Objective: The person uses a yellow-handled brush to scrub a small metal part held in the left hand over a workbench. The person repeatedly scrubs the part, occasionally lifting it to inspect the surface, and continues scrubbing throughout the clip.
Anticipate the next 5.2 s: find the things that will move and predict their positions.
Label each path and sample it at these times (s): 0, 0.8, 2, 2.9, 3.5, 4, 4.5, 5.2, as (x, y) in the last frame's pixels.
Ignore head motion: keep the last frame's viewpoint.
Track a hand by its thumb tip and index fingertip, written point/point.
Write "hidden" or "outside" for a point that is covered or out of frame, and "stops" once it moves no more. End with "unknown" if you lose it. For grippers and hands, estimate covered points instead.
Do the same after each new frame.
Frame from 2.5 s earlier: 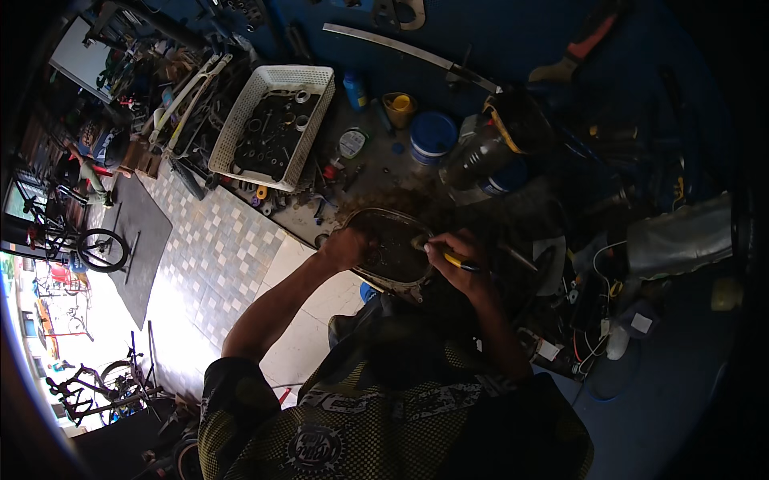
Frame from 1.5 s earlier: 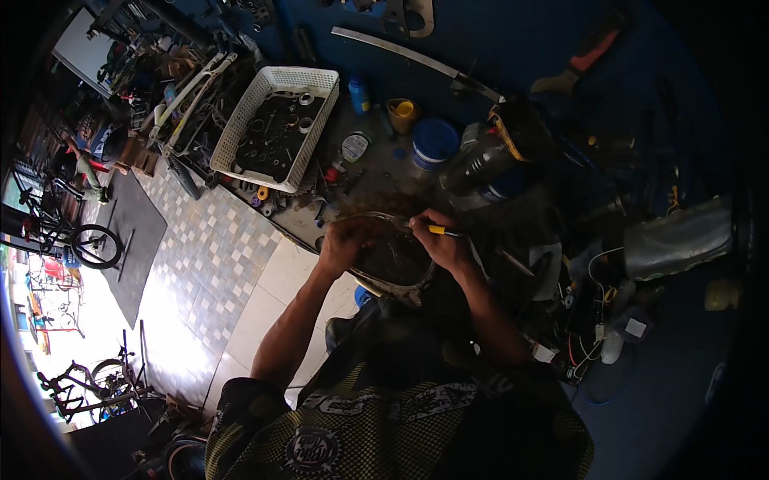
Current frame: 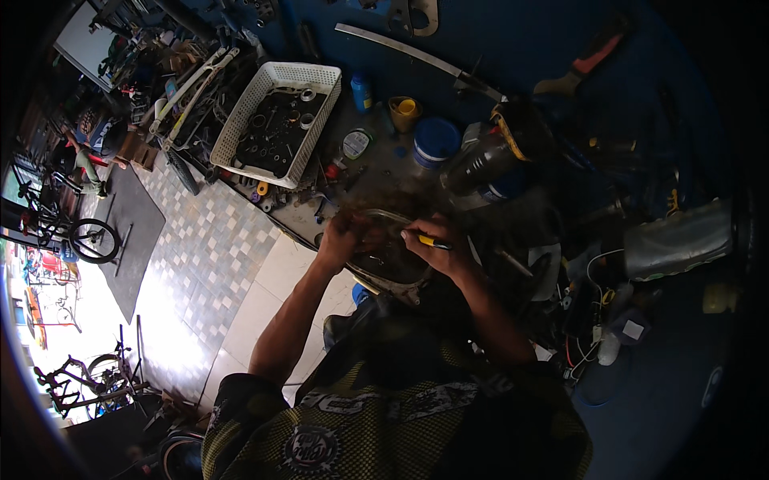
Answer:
yellow-handled brush: (419, 238) (402, 227) (422, 253) (415, 238) (409, 257) stops
small metal part: (364, 238) (365, 229) (369, 244) (370, 239) (361, 234) (367, 266) (256, 252) (227, 311)
left hand: (364, 220)/(367, 221) (363, 225)/(371, 220) (363, 233)/(371, 213) (368, 236)/(375, 226) (357, 227)/(360, 214) (387, 245)/(390, 232) (272, 245)/(275, 245) (219, 305)/(225, 305)
right hand: (404, 237)/(409, 232) (390, 222)/(394, 222) (409, 250)/(409, 247) (401, 236)/(405, 233) (398, 254)/(401, 240) (440, 334)/(440, 320) (440, 345)/(463, 334) (466, 312)/(467, 301)

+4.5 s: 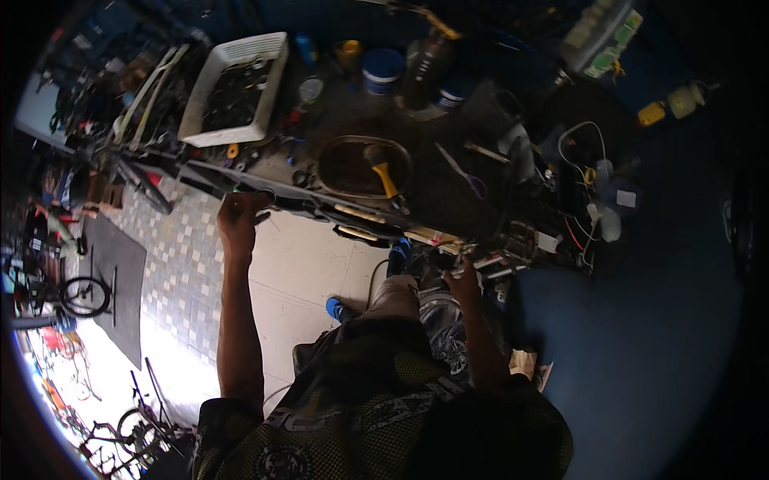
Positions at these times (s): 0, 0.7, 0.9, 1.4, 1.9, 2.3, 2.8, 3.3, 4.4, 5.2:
small metal part: (238, 206) (222, 293) (224, 294) (221, 302) (224, 320) (233, 320) (254, 302) hidden hidden hidden
metal air blow gun with hose: hidden (446, 228) (447, 230) (275, 283) (241, 321) (237, 328) (276, 303) (393, 259) hidden hidden
left hand: (252, 194)/(255, 195) (213, 290)/(220, 288) (214, 292)/(220, 293) (216, 298)/(221, 299) (219, 316)/(223, 318) (228, 321)/(230, 318) (245, 298)/(250, 296) (200, 178)/(204, 172) (291, 119)/(297, 108) (350, 192)/(364, 176)
right hand: (444, 272)/(464, 256) (458, 224)/(456, 217) (463, 222)/(461, 218) (279, 304)/(279, 277) (245, 328)/(254, 318) (241, 336)/(251, 328) (278, 309)/(289, 303) (390, 269)/(396, 263) (472, 269)/(485, 255) (426, 244)/(436, 244)

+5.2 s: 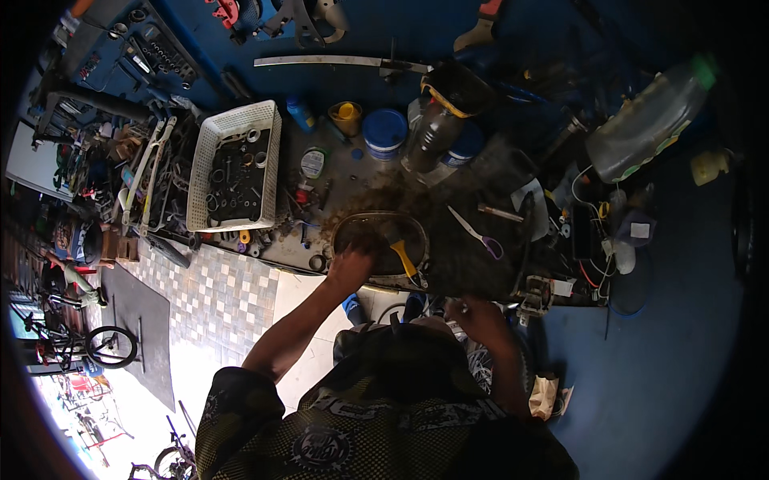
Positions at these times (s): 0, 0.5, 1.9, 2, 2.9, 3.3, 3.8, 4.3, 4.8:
yellow-handled brush: (400, 250) (402, 247) (417, 248) (416, 248) (412, 244) (411, 244) (407, 255) (403, 254) (402, 229)
left hand: (367, 261)/(379, 244) (370, 258)/(371, 247) (355, 253)/(360, 248) (355, 254)/(360, 250) (365, 236)/(366, 222) (368, 236)/(369, 219) (367, 231)/(363, 221) (361, 227)/(361, 223) (350, 219)/(355, 210)
right hand: (446, 310)/(455, 305) (405, 269)/(416, 248) (434, 248)/(436, 258) (433, 249)/(435, 259) (427, 247)/(427, 245) (425, 248)/(425, 245) (417, 251)/(423, 243) (385, 251)/(395, 243) (383, 216)/(384, 227)

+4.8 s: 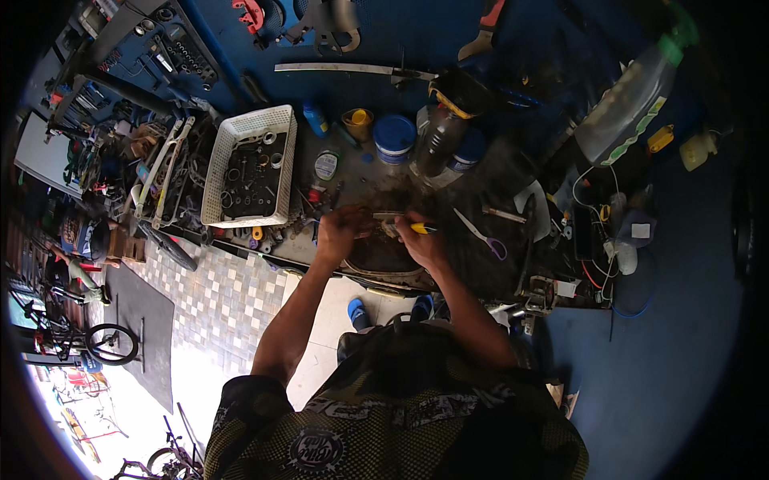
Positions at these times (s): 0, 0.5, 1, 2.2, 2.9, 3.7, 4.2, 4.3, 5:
yellow-handled brush: (410, 227) (410, 238) (418, 253) (413, 234) (417, 250) stops
thin metal ring: (368, 223) (368, 228) hidden (377, 229) (342, 265) (305, 304) (264, 386) (259, 386) (268, 391)
metal air blow gun with hose: hidden hidden hidden hidden hidden hidden hidden (460, 320) (277, 409)
left hand: (360, 219)/(365, 211) (362, 218)/(368, 215) (365, 237)/(369, 228) (370, 222)/(376, 214) (379, 235)/(379, 221) (307, 304)/(307, 302) (259, 385)/(260, 384) (255, 387)/(256, 385) (262, 388)/(265, 386)
right hand: (392, 215)/(393, 226) (386, 239)/(389, 231) (407, 256)/(409, 245) (398, 230)/(404, 233) (431, 253)/(417, 235) (413, 312)/(415, 290) (432, 309)/(466, 279) (451, 300)/(491, 272) (282, 417)/(289, 406)

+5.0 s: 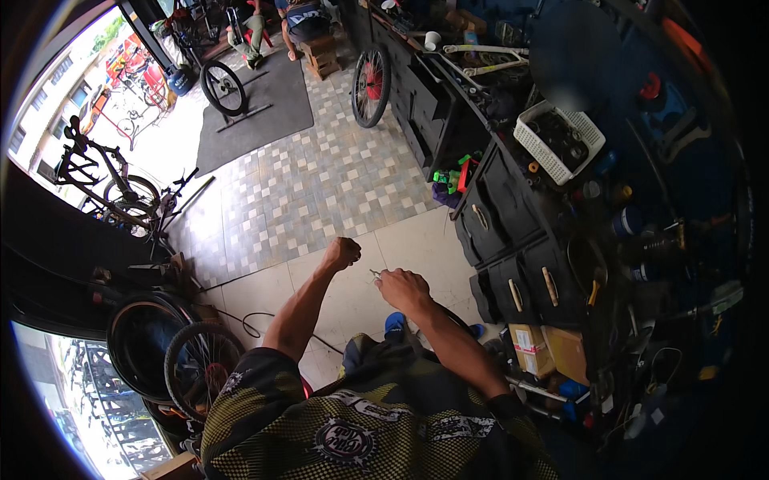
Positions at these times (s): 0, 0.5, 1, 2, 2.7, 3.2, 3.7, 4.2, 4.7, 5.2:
yellow-handled brush: (596, 284) (596, 284) (596, 284) (596, 284) (596, 284) (596, 284) (602, 285) (612, 285) stops
thin metal ring: (357, 256) (374, 267) (441, 259) hidden hidden hidden hidden hidden hidden hidden
metal air blow gun with hose: (379, 275) (403, 277) (477, 280) hidden hidden hidden hidden hidden hidden hidden
left hand: (358, 248)/(360, 250) (377, 256)/(376, 261) (445, 247)/(444, 249) (582, 136)/(584, 134) (560, 287)/(571, 275) (566, 308)/(578, 287) (563, 301)/(577, 276) (570, 316)/(588, 293) (554, 278)/(567, 262) (550, 275)/(558, 267)
right hand: (377, 284)/(388, 284) (403, 282)/(412, 285) (477, 281)/(478, 285) (547, 390)/(560, 391) (552, 357)/(545, 365) (576, 320)/(582, 325) (594, 302)/(600, 297) (607, 303)/(609, 296) stops

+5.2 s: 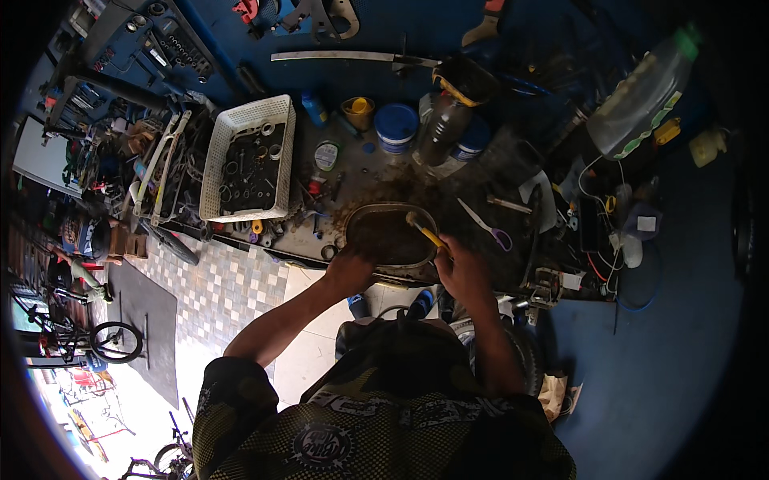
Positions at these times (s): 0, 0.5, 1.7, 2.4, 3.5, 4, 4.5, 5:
small round metal nut: hidden hidden (375, 232) hidden hidden hidden hidden (366, 248)
left hand: (376, 273)/(375, 257) (367, 265)/(377, 263) (377, 240)/(380, 225) (377, 234)/(380, 234) (377, 243)/(384, 232) (373, 237)/(373, 232) (371, 277)/(375, 260) (373, 254)/(375, 248)
right hand: (439, 252)/(441, 237) (435, 254)/(438, 241) (419, 246)/(427, 233) (416, 245)/(420, 232) stops

